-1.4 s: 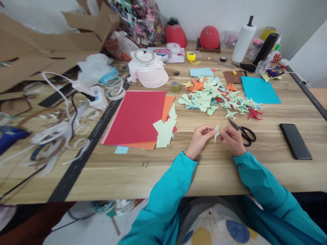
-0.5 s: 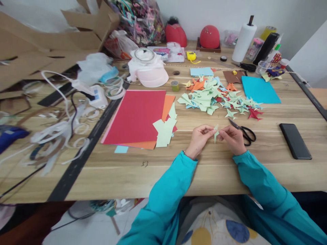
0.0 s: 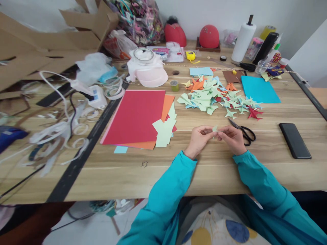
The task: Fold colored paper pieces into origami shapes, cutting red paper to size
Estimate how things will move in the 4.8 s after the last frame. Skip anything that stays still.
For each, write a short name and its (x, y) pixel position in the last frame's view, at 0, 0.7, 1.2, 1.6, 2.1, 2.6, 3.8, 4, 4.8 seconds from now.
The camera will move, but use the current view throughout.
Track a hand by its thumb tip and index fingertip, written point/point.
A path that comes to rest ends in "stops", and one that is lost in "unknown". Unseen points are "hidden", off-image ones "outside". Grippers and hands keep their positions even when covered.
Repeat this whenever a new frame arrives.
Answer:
left hand: (220, 134)/(215, 131) (220, 134)/(216, 130) (222, 134)/(217, 136) (223, 135)/(218, 139) (222, 136)/(220, 127) (215, 128)/(217, 127) (212, 130)/(214, 127) stops
right hand: (218, 133)/(218, 132) (220, 130)/(220, 132) (218, 131)/(219, 132) (220, 129)/(222, 133) (216, 132)/(217, 135) (217, 132)/(215, 134) (213, 130)/(210, 127) stops

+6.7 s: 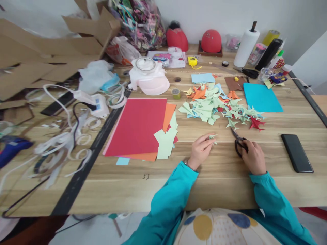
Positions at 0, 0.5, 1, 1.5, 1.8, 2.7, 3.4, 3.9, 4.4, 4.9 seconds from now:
black scissors with large loop handles: (240, 142) (230, 160) (232, 166) (229, 168) (230, 168) stops
right hand: (244, 148)/(242, 141) (229, 164)/(222, 158) (229, 163)/(221, 156) (223, 164)/(217, 162) (223, 164)/(218, 163) (221, 167)/(218, 165) stops

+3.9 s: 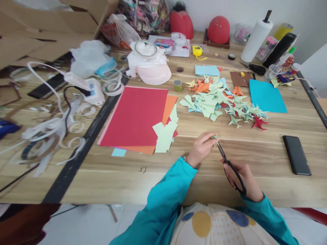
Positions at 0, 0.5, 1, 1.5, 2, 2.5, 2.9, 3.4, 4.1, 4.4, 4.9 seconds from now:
black scissors with large loop handles: (230, 168) (230, 169) (230, 169) (230, 169) (230, 169) (231, 169) (234, 169) (237, 165) (230, 169) stops
right hand: (223, 164)/(218, 163) (223, 165)/(218, 164) (223, 164)/(218, 164) (223, 165)/(218, 165) (223, 165)/(218, 166) (223, 165)/(219, 164) (226, 167)/(222, 163) (245, 165)/(228, 152) (234, 170)/(219, 161) (232, 165)/(219, 160) (232, 166)/(219, 160)

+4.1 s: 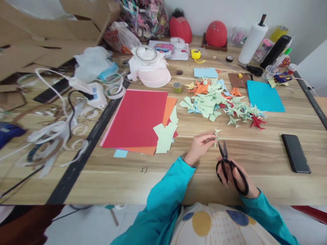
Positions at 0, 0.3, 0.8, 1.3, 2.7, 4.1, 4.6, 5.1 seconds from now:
right hand: (233, 168)/(219, 160) (230, 164)/(218, 159) (231, 164)/(219, 159) (228, 164)/(219, 160) stops

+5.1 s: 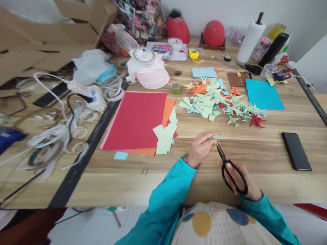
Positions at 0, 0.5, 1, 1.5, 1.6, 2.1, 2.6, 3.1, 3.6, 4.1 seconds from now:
black scissors with large loop handles: (229, 168) (230, 169) (239, 147) (244, 144) stops
left hand: (214, 142)/(219, 142) (212, 140)/(217, 140) (214, 138)/(212, 133) (214, 138)/(214, 135) (214, 138)/(215, 135) (214, 136)/(212, 132) (216, 138)/(215, 134) stops
right hand: (226, 163)/(219, 166) (226, 164)/(219, 167) (238, 150)/(240, 145) (219, 142)/(217, 138) (216, 140)/(213, 138) (218, 138)/(216, 140) (218, 137)/(217, 134) (218, 137)/(217, 138) stops

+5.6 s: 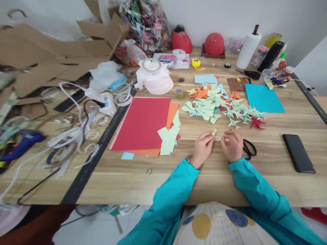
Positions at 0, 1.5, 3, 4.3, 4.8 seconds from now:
right hand: (224, 137)/(223, 139) (221, 137)/(219, 138) (222, 135)/(219, 135) (216, 137)/(216, 139) (215, 136)/(215, 138)

